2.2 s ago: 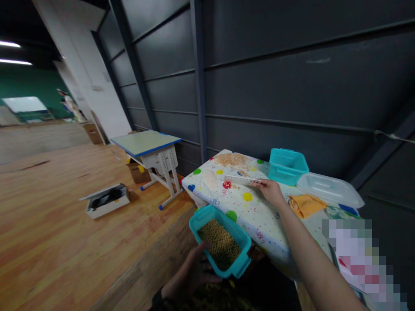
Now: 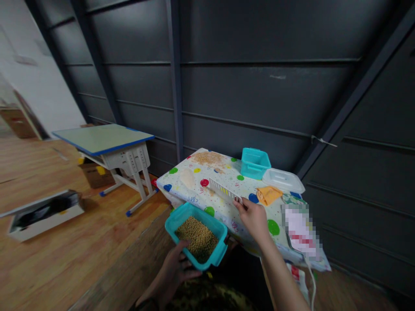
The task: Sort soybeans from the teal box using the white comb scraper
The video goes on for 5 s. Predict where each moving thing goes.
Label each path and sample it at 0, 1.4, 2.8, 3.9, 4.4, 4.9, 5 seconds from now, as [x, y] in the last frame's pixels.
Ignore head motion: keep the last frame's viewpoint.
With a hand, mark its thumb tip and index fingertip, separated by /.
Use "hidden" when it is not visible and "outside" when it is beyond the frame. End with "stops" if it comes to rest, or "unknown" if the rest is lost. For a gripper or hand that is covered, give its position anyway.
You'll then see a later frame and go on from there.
white comb scraper: [225, 193] [218, 205] [217, 208] [215, 193] [209, 195] [208, 211] [208, 213]
right hand: [236, 201]/[234, 203] [232, 219]/[226, 216] [226, 224]/[221, 224] [224, 205]/[221, 205] [221, 207]/[218, 205] [224, 223]/[216, 219] [224, 224]/[215, 220]

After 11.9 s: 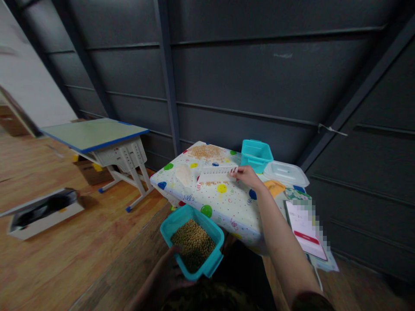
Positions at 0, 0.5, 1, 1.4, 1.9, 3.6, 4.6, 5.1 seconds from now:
white comb scraper: [218, 175] [219, 175] [219, 177] [219, 177] [220, 177] [219, 180] [233, 194] [231, 201]
right hand: [227, 174]/[232, 177] [228, 174]/[233, 177] [229, 176]/[233, 179] [231, 177]/[233, 180] [230, 176]/[233, 179] [230, 181]/[233, 185] [247, 199]/[243, 198] [254, 210]/[241, 203]

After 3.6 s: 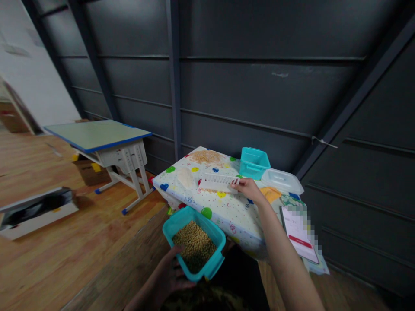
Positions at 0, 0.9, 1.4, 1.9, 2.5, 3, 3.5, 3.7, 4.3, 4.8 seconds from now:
white comb scraper: [219, 184] [232, 198] [230, 205] [246, 197] [242, 210] [231, 218] [230, 216] [240, 206] [236, 205] [219, 211]
left hand: [182, 245]/[183, 247] [188, 245]/[193, 250] [188, 246]/[192, 251] [188, 245]/[193, 251] [192, 245]/[193, 250] [188, 243]/[191, 246] [187, 241]/[189, 242] [186, 241]/[188, 241] [185, 241]/[187, 242] [184, 246]/[185, 241]
right hand: [229, 185]/[232, 189] [245, 203]/[241, 202] [251, 214]/[239, 207] [260, 207]/[257, 216] [252, 224]/[248, 229] [237, 233]/[235, 244] [241, 235]/[236, 241] [249, 222]/[245, 224] [244, 219]/[241, 229] [229, 227]/[225, 233]

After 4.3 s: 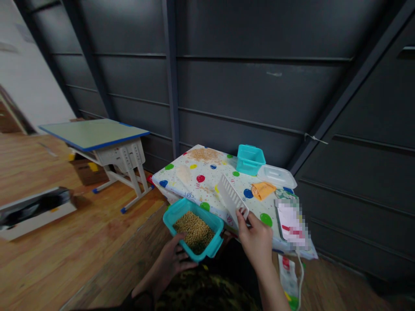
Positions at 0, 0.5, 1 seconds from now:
white comb scraper: [232, 198] [216, 204] [221, 194]
right hand: [239, 210]/[237, 220] [226, 218]/[222, 225] [229, 203]/[226, 210]

